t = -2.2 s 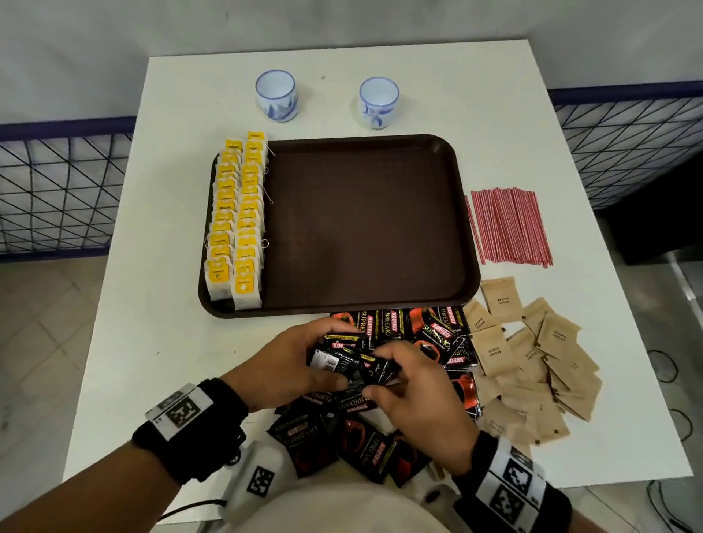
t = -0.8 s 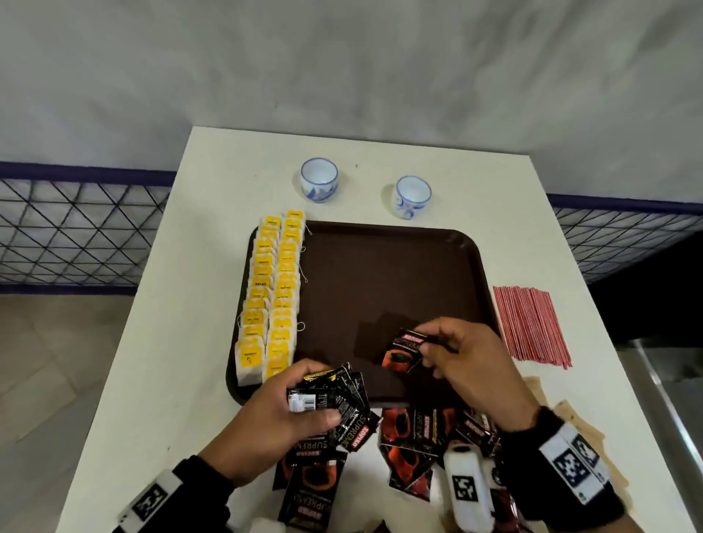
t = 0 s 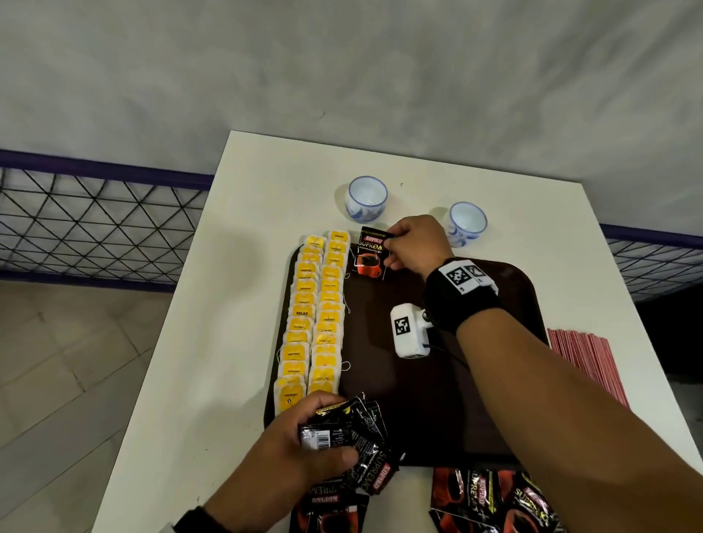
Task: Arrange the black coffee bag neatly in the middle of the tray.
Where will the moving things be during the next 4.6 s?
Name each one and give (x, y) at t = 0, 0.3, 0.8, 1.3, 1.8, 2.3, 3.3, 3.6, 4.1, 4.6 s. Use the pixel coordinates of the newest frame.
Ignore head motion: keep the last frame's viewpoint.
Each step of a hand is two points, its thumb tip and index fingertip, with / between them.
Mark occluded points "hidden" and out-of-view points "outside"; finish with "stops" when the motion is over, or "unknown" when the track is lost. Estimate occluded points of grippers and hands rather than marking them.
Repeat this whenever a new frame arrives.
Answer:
bunch of black coffee sachets: (346, 448) (348, 450) (346, 447) (340, 431) (337, 382) (341, 382) (327, 377) (320, 378) (312, 379) (312, 381)
black coffee sachet: hidden hidden hidden hidden (366, 389) (375, 380) (426, 334) (406, 288) (376, 265) (364, 258)
black coffee sachet: hidden hidden hidden hidden hidden hidden (349, 357) (341, 359) (332, 366) (333, 368)
black coffee sachet: hidden hidden hidden (330, 510) (347, 469) (346, 469) (330, 460) (321, 466) (312, 472) (310, 475)
left hand: (355, 461)/(356, 418) (356, 461)/(355, 417) (357, 458)/(354, 412) (347, 438)/(348, 393) (349, 387)/(342, 345) (356, 380)/(343, 342) (317, 362)/(321, 335) (309, 365)/(315, 339) (300, 371)/(306, 348) (299, 372)/(305, 348)
right hand: (390, 245)/(387, 237) (385, 242)/(381, 235) (380, 238)/(379, 235) (387, 241)/(387, 235) (375, 389)/(395, 378) (394, 371)/(401, 372) (451, 346)/(441, 326) (428, 286)/(429, 281) (391, 253)/(396, 248) (383, 243)/(382, 239)

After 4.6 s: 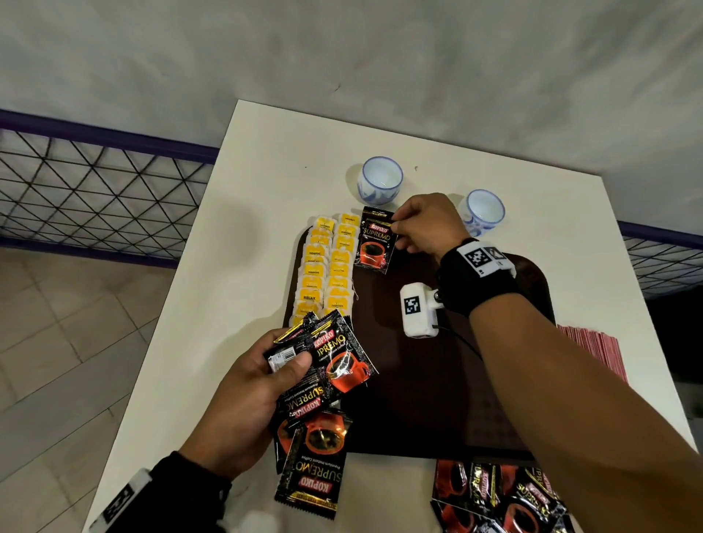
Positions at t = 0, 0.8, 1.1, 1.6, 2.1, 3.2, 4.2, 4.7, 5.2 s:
bunch of black coffee sachets: (319, 368) (319, 369) (318, 368) (316, 358) (329, 356) (317, 363) (318, 367) (316, 363) (324, 356)
black coffee sachet: (341, 356) (340, 355) (339, 355) (339, 340) (369, 330) (377, 253) (372, 251) stops
black coffee sachet: (315, 464) (313, 465) (313, 465) (316, 444) (339, 435) (327, 443) (329, 446) (328, 442) (340, 433)
left hand: (306, 359)/(312, 334) (307, 361)/(312, 337) (305, 360)/(311, 335) (305, 345)/(310, 323) (326, 338)/(331, 313) (312, 348)/(317, 325) (315, 351)/(319, 326) (311, 347)/(316, 324) (322, 340)/(326, 317)
right hand: (395, 229)/(395, 225) (393, 223)/(389, 219) (392, 222)/(392, 217) (371, 261)/(377, 265) (382, 326)/(383, 318) (395, 257)/(397, 249) (389, 255)/(389, 254) (391, 253)/(393, 258) (371, 338)/(374, 333)

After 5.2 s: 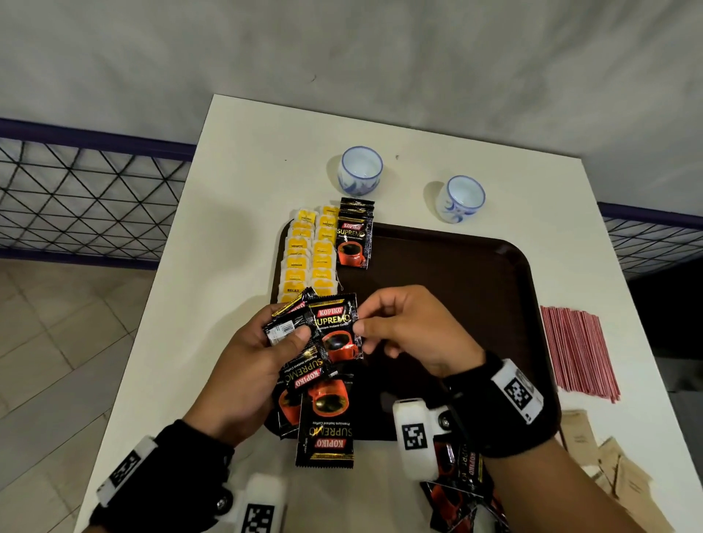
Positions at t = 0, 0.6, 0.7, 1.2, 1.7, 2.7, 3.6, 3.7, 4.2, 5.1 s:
bunch of black coffee sachets: (308, 347) (299, 349) (297, 349) (299, 353) (299, 354) (306, 334) (329, 368) (328, 366) (328, 360) (304, 375)
black coffee sachet: (336, 327) (369, 253) (363, 256) (354, 255) (351, 254) (356, 256) (356, 256) (356, 256) (356, 256) hidden
black coffee sachet: (326, 421) (330, 418) (328, 418) (331, 423) (331, 424) (319, 416) (382, 339) (381, 346) (373, 359) (355, 265)
black coffee sachet: hidden hidden hidden hidden hidden hidden (313, 439) (314, 436) (305, 422) (285, 441)
left hand: (304, 331)/(309, 308) (293, 335)/(300, 314) (292, 334)/(299, 315) (298, 339)/(302, 317) (297, 339)/(301, 317) (303, 320)/(306, 301) (339, 358)/(342, 326) (337, 355)/(343, 325) (334, 346)/(347, 315) (304, 361)/(312, 332)
right hand: (354, 327)/(357, 322) (385, 258)/(389, 252) (380, 261)/(383, 254) (373, 258)/(374, 253) (372, 260)/(370, 255) (339, 398)/(345, 381) (387, 337)/(388, 325) (384, 340)/(382, 337) (377, 347)/(375, 348) (373, 266)/(376, 260)

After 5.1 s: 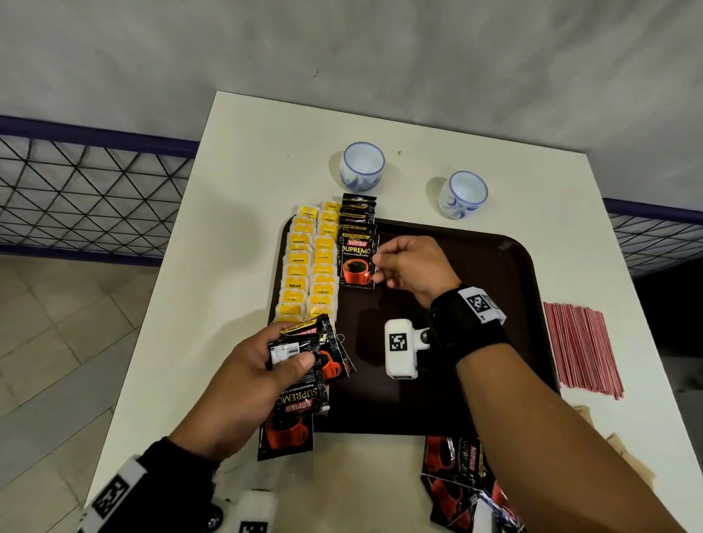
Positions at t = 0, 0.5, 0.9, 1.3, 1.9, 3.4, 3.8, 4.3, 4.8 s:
bunch of black coffee sachets: (305, 368) (307, 370) (306, 362) (315, 354) (313, 360) (298, 374) (299, 375) (299, 373) (308, 368)
black coffee sachet: (357, 260) (354, 260) (355, 280) (357, 280) (357, 280) hidden hidden hidden hidden
black coffee sachet: hidden hidden hidden (335, 336) (338, 338) (354, 282) stops
black coffee sachet: hidden hidden hidden hidden hidden (318, 354) (320, 355) (319, 354) (336, 345)
black coffee sachet: (287, 433) (288, 435) (287, 426) (299, 415) (289, 420) (270, 438) (271, 440) (270, 437) (283, 426)
left hand: (305, 354)/(314, 326) (307, 358)/(315, 328) (306, 351)/(313, 320) (319, 341)/(330, 309) (321, 346)/(329, 310) (300, 365)/(309, 328) (302, 366)/(311, 329) (301, 364)/(310, 328) (320, 353)/(325, 315)
right hand: (375, 262)/(378, 256) (373, 262)/(372, 259) (376, 263)/(380, 263) (349, 329)/(354, 326) (348, 330)/(354, 332) (372, 277)/(374, 273) (369, 280)/(371, 275) (369, 277)/(375, 272) (346, 345)/(349, 339)

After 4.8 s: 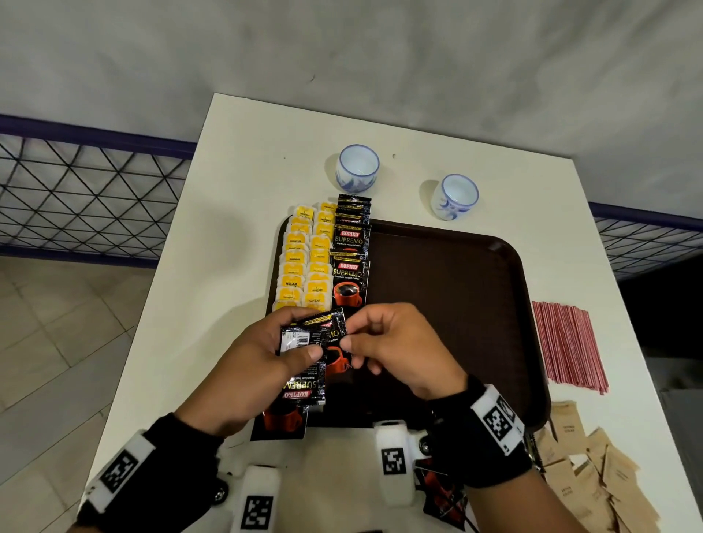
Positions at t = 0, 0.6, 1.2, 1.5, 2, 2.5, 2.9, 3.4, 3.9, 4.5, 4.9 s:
bunch of black coffee sachets: (304, 363) (283, 378) (285, 377) (284, 378) (300, 378) hidden hidden hidden hidden hidden hidden
black coffee sachet: (332, 341) (352, 297) (346, 295) (346, 296) (347, 296) (347, 296) (347, 296) (347, 296) (347, 296) hidden hidden
black coffee sachet: hidden (283, 373) (287, 372) (286, 371) (305, 369) (338, 365) (326, 349) (402, 367) (365, 353) (351, 314) (346, 315)
black coffee sachet: (280, 420) (266, 433) (269, 429) (269, 431) (286, 425) (309, 406) (307, 401) (344, 409) (332, 399) (299, 390) (301, 390)
left hand: (316, 348)/(321, 312) (293, 359)/(302, 335) (296, 358)/(306, 333) (295, 358)/(304, 334) (308, 309)/(323, 309) (314, 367)/(337, 353) (306, 357)/(329, 357) (337, 386)/(367, 377) (329, 370)/(358, 357) (289, 364)/(312, 355) (292, 367)/(312, 358)
right hand: (342, 341)/(344, 335) (371, 299)/(373, 294) (366, 295)/(366, 293) (366, 296)/(366, 296) (326, 337)/(331, 326) (348, 351)/(352, 347) (332, 401)/(328, 368) (411, 341)/(413, 338) (382, 358)/(383, 355) (369, 314)/(372, 310) (364, 313)/(367, 309)

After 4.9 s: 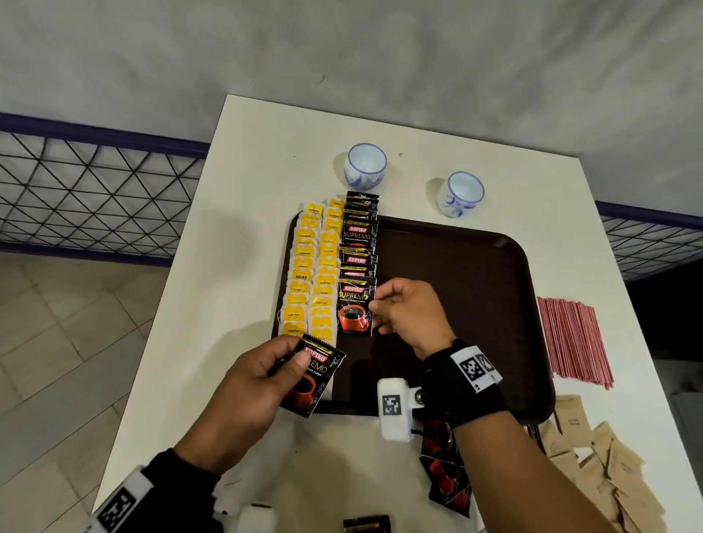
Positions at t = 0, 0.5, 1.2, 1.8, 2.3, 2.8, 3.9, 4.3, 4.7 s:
black coffee sachet: (312, 375) (311, 375) (313, 375) (338, 358) (362, 325) (356, 322) (361, 333) stops
pile of black coffee sachets: (446, 467) (446, 467) (446, 467) hidden hidden hidden (500, 484) (511, 524) outside
left hand: (302, 354)/(322, 347) (300, 354)/(321, 348) (303, 354)/(322, 348) (326, 333)/(345, 327) (317, 406)/(325, 403) (335, 456)/(340, 451) outside/(390, 501) outside/(465, 462) (443, 530)/(459, 450)
right hand: (372, 306)/(374, 301) (370, 303)/(373, 304) (376, 298)/(378, 299) (355, 356)/(358, 355) (380, 323)/(383, 318) (374, 318)/(377, 315) (513, 483)/(532, 439) (497, 489)/(510, 435) (473, 499)/(475, 450)

